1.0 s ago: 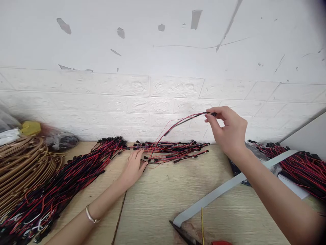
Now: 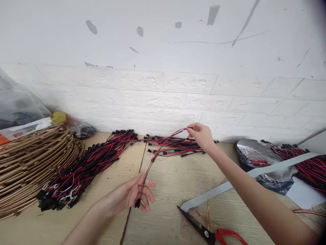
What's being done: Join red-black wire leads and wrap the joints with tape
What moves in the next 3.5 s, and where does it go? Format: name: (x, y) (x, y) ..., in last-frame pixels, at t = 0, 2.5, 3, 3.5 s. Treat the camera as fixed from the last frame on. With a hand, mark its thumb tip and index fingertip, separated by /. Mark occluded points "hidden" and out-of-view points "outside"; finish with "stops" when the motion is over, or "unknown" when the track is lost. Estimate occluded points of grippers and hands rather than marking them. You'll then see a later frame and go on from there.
red-black wire lead: (158, 150) (157, 173) stops
red-handled scissors: (208, 235) (210, 240) (210, 242) outside
left hand: (145, 174)/(156, 188) (184, 208)/(187, 211) (187, 206)/(186, 207) (188, 207)/(187, 197)
right hand: (186, 129)/(186, 129) outside unknown

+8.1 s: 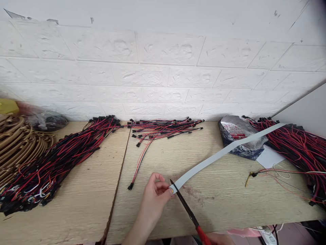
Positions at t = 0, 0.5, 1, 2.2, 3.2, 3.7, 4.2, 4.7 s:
red-black wire lead: (141, 158) (141, 158) (141, 158) (144, 151) (151, 163) (152, 172) (152, 173) (157, 175)
long grey tape strip: (227, 150) (231, 144) stops
small tape piece: hidden (164, 185) (163, 183) (159, 184) (161, 157) (160, 158) (163, 160) (161, 174)
left hand: (175, 189)/(162, 182) (166, 185)/(154, 180) (163, 184)/(153, 179) (138, 178)/(139, 182) (149, 194)/(151, 194) (158, 190)/(159, 173) (158, 180)/(159, 170) (162, 185)/(162, 166)

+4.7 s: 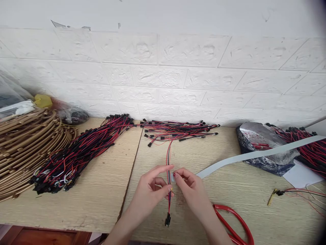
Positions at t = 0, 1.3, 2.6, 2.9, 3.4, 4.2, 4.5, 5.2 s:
red-black wire lead: (169, 177) (169, 179) (171, 182) (172, 183) (175, 186) stops
left hand: (173, 188)/(174, 169) (175, 188)/(173, 170) (177, 196)/(177, 172) (178, 202)/(173, 165) (181, 209)/(177, 167) (179, 209)/(175, 167) (177, 202)/(174, 167) (172, 204)/(178, 171)
right hand: (173, 172)/(173, 181) (173, 174)/(167, 180) (172, 172)/(173, 179) (176, 170)/(176, 176) (173, 177)/(170, 179) (177, 177)/(173, 178) (181, 174)/(178, 180) (175, 183)/(177, 183)

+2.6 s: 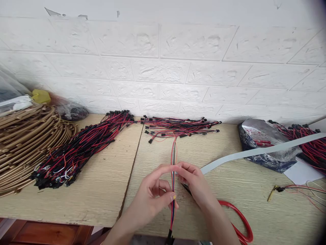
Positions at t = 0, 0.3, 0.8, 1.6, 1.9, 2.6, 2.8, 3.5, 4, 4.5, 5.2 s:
red-black wire lead: (173, 178) (174, 179) (176, 182) (177, 182) (176, 181) (176, 181) (176, 181) (173, 160) (176, 179) (176, 180) (176, 175)
small tape piece: hidden (178, 171) (174, 177) (180, 177) (179, 174) (176, 179) (176, 179) (176, 178) (177, 177) (176, 180) (177, 176)
left hand: (178, 192)/(179, 168) (179, 198)/(175, 162) (183, 205)/(178, 164) (181, 205)/(176, 164) (179, 198)/(176, 163) (173, 200)/(179, 167) (170, 197)/(179, 165) (171, 189)/(175, 162) (168, 174)/(174, 167) (180, 174)/(174, 177) (176, 167)/(173, 171)
right hand: (173, 169)/(174, 175) (178, 167)/(177, 173) (174, 173)/(171, 175) (179, 174)/(175, 174) (183, 171)/(179, 177) (177, 180)/(178, 179) (175, 181)/(177, 181) (175, 173)/(174, 180) (176, 175)/(176, 182) (175, 181)/(171, 186) (176, 177)/(175, 185)

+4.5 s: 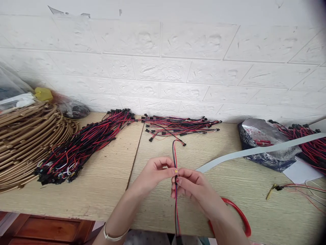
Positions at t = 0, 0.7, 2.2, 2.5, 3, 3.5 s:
red-black wire lead: (176, 177) (176, 172) (173, 168) (172, 169) stops
small tape piece: (176, 177) (176, 173) (173, 169) (172, 169) (171, 169) (169, 164)
left hand: (179, 171)/(174, 173) (176, 165)/(173, 168) (172, 164)/(170, 171) (171, 163)/(168, 171) (172, 162)/(169, 170) (175, 165)/(170, 176)
right hand: (175, 177)/(171, 182) (175, 174)/(174, 182) (175, 171)/(170, 175) (174, 172)/(170, 177) (172, 171)/(170, 181) (167, 179)/(171, 192)

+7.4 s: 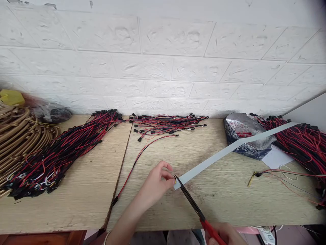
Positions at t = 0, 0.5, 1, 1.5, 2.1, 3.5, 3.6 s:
red-black wire lead: (135, 163) (135, 163) (135, 163) (135, 163) (136, 157) (157, 183) (156, 186)
red-handled scissors: hidden hidden (198, 197) (197, 191) (188, 192) stops
small tape piece: (135, 165) (135, 165) (135, 165) (135, 165) hidden (156, 209) (158, 212)
small tape piece: hidden hidden (164, 176) (172, 183) (180, 170) (177, 133) (170, 136)
left hand: (174, 182)/(172, 172) (173, 180)/(169, 170) (162, 173)/(157, 164) (168, 179)/(165, 167) (142, 161)/(140, 158) (162, 185)/(161, 182) (161, 175)/(162, 173)

